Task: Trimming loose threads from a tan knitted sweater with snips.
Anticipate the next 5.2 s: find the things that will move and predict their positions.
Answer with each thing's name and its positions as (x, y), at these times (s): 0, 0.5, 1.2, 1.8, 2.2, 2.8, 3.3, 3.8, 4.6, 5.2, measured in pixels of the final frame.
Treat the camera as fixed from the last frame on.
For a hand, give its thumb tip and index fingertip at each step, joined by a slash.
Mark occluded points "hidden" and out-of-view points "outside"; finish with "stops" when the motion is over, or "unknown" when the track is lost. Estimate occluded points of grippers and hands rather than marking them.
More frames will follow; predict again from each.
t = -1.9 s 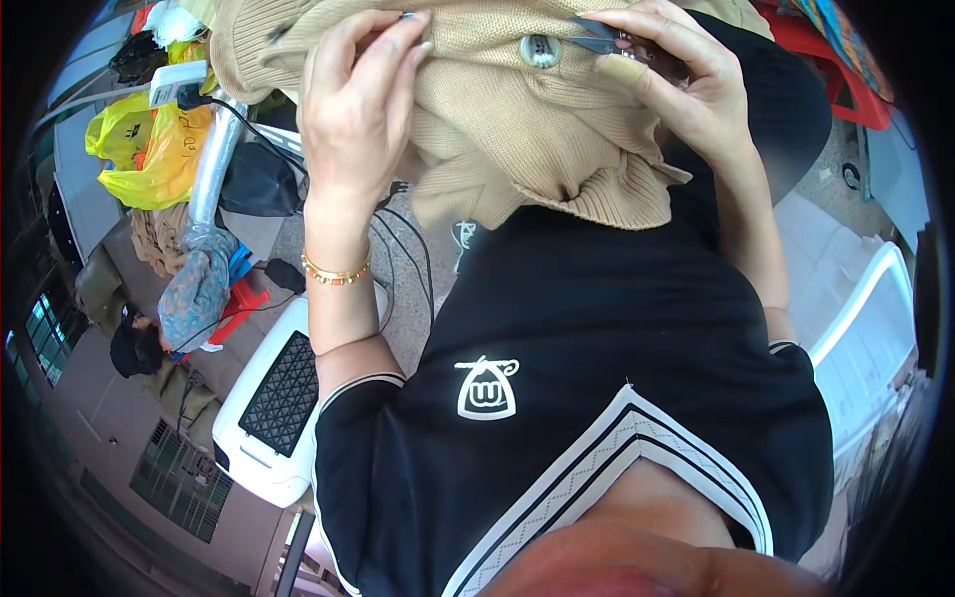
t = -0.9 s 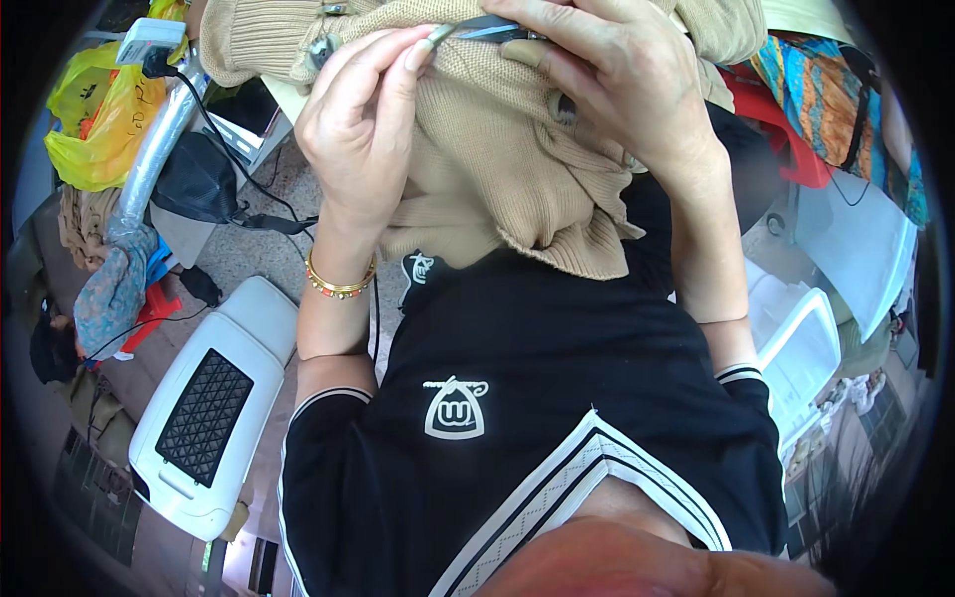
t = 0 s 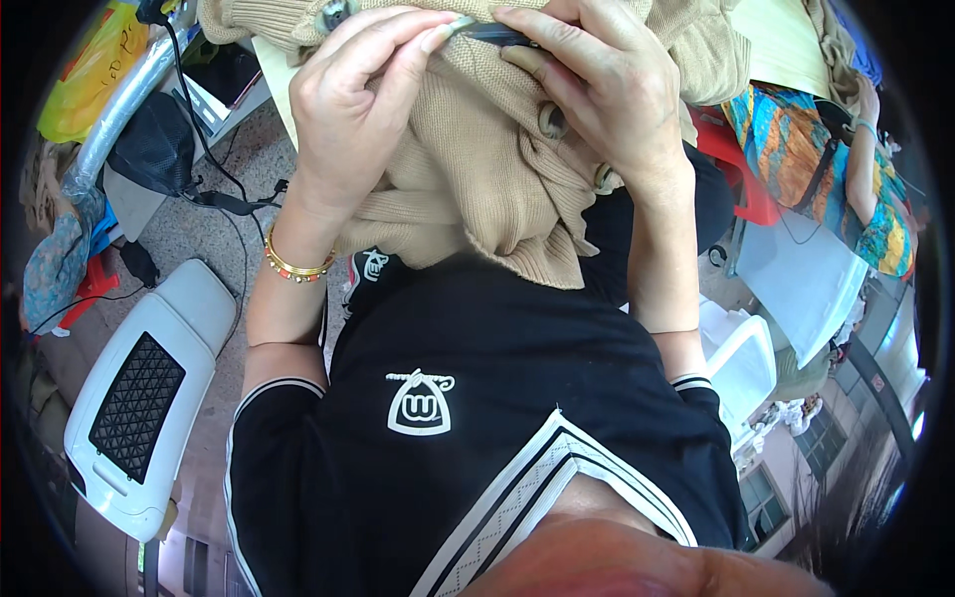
tan knitted sweater with buttons: (475, 127) (478, 129) (488, 136) (474, 141) (487, 149) (481, 151) (463, 138) (452, 142) (451, 138) (459, 136)
small metal thread snips: (510, 36) (507, 34) (603, 60) (649, 136) (654, 145) (519, 70) (488, 52) (467, 55) stops
left hand: (422, 37)/(441, 13) (420, 35)/(442, 13) (425, 39)/(437, 18) (420, 75)/(453, 61) (405, 95)/(417, 79) (407, 41)/(403, 24) (408, 24)/(408, 14) (395, 22)/(399, 11) stops
right hand: (521, 44)/(518, 8) (523, 43)/(502, 6) (571, 58)/(577, 11) (628, 136)/(649, 97) (625, 138)/(645, 97) (525, 87)/(518, 40) (530, 56)/(509, 26) (507, 62)/(492, 39) (516, 62)/(497, 40) (525, 64)/(495, 43)

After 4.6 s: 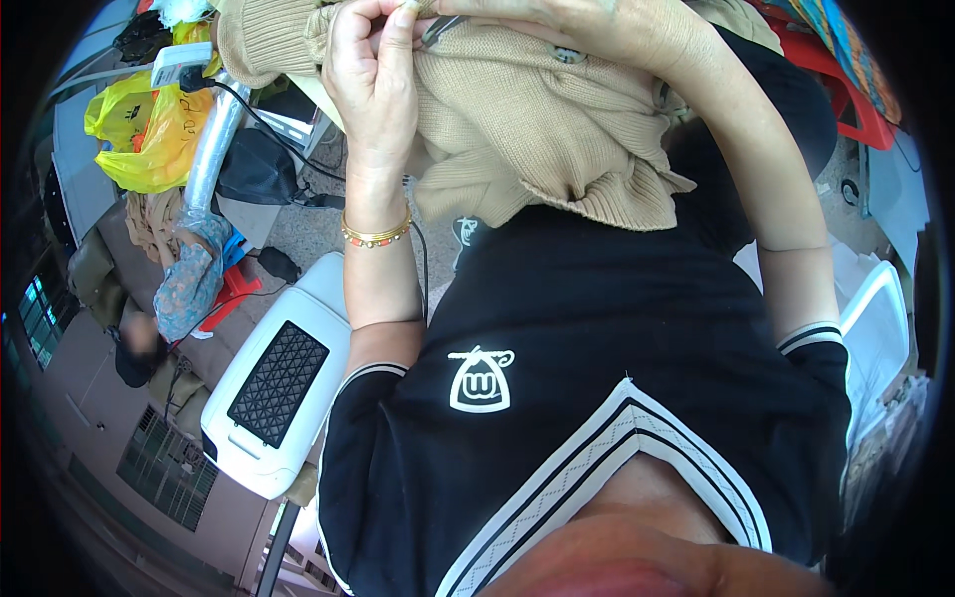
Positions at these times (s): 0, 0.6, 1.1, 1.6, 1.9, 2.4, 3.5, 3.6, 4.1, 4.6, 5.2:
small metal thread snips: (445, 24) (453, 24) (450, 23) (462, 16) (461, 12) (459, 6) (629, 54) (628, 52) (627, 57) (630, 55) (469, 12)
left hand: (392, 17)/(391, 7) (391, 20)/(391, 11) (392, 21)/(391, 11) (400, 8)/outside (391, 8)/(386, 3) (404, 11)/outside (399, 63)/(371, 70) (409, 52)/(384, 65) (403, 69)/(393, 70) (436, 75)/(420, 69) (351, 36)/(349, 30)
right hand: (494, 9)/outside (508, 7)/(468, 1) (504, 6)/(465, 0) (496, 6)/outside (494, 14)/outside (485, 8)/outside (632, 80)/(591, 37) (630, 79)/(586, 36) (614, 81)/(590, 35) (615, 79)/(592, 31) (475, 35)/outside

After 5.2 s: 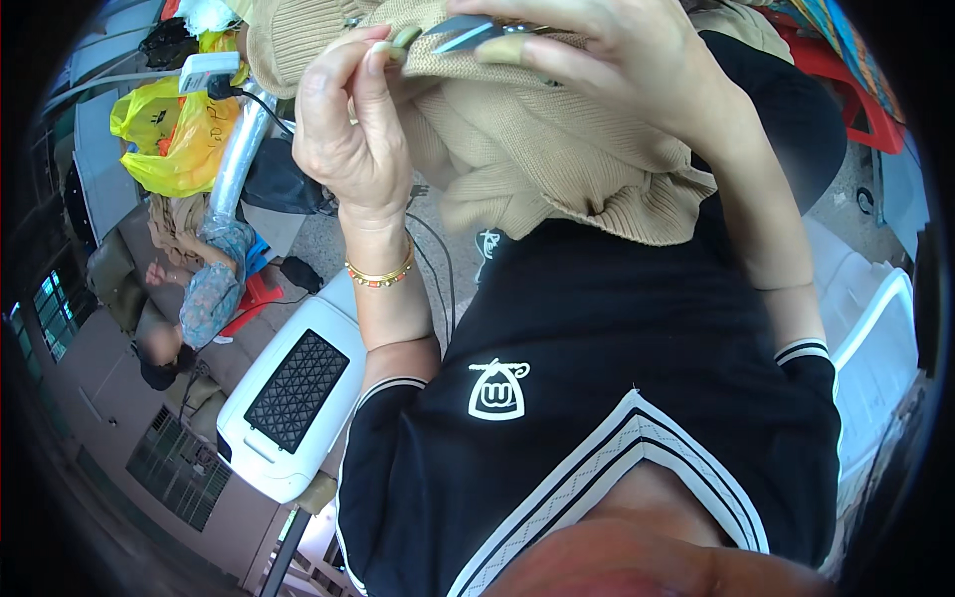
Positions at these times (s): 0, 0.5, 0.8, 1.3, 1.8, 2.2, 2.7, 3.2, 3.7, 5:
tan knitted sweater with buttons: (500, 112) (485, 105) (487, 101) (489, 107) (490, 103) (491, 98) (486, 103) (492, 104) (492, 103) (534, 109)
small metal thread snips: (489, 30) (466, 4) (459, 9) (454, 20) (468, 5) (458, 3) (442, 14) (450, 15) (455, 10) (635, 75)
left hand: (377, 50)/(375, 44) (371, 55)/(367, 42) (371, 53)/(364, 40) (372, 53)/(363, 40) (371, 56)/(363, 43) (377, 60)/(366, 46) (382, 41)/(376, 29) (389, 31)/(390, 23) (388, 31)/(390, 23) (532, 84)/(513, 55)
right hand: (496, 51)/outside (494, 20)/outside (474, 19)/outside (469, 31)/outside (494, 19)/outside (492, 16)/outside (460, 25)/outside (479, 20)/outside (486, 8)/outside (629, 94)/(608, 41)

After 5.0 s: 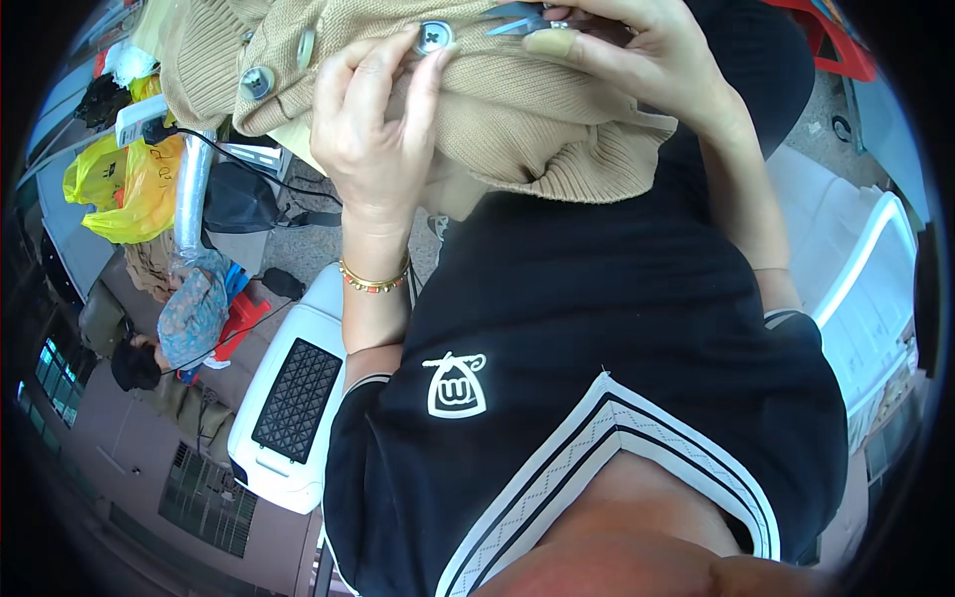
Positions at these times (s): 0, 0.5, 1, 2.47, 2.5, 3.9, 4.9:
tan knitted sweater with buttons: (448, 82) (444, 83) (433, 80) (428, 88) (428, 90) (456, 83) (460, 66)
small metal thread snips: (545, 21) (538, 32) outside (453, 5) (453, 7) (435, 11) outside
left hand: (442, 56)/(413, 31) (411, 45)/(402, 25) (386, 48)/(381, 23) (359, 66)/(358, 26) (359, 66)/(358, 27) (381, 22)/outside outside
right hand: (544, 43)/outside (535, 52)/(508, 2) (483, 30)/outside (464, 38)/outside (465, 38)/outside (495, 21)/outside outside

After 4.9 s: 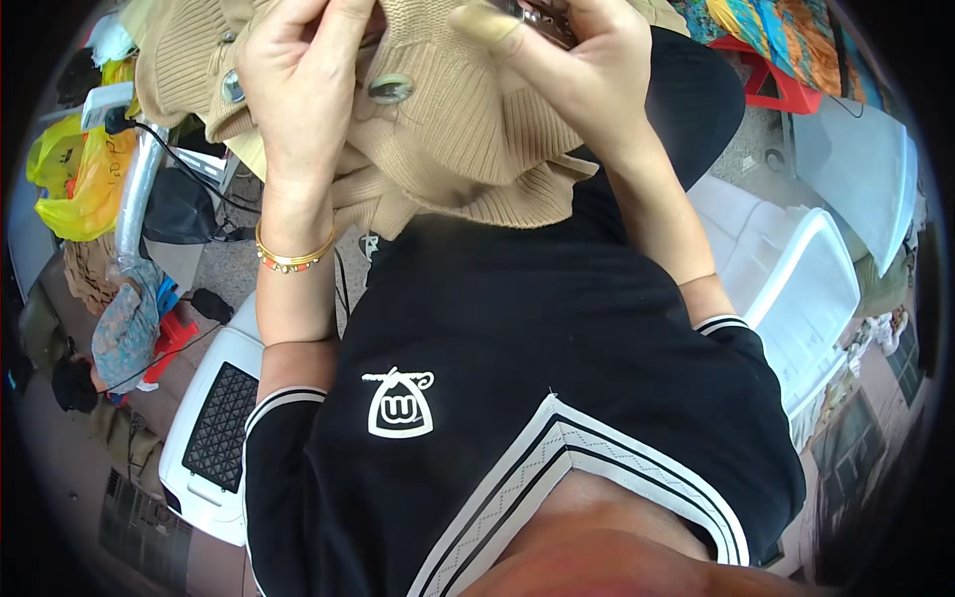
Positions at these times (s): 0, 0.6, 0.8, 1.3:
left hand: outside (361, 6)/outside (351, 8)/outside (348, 5)/outside
right hand: (458, 25)/outside (424, 22)/outside (412, 23)/outside outside

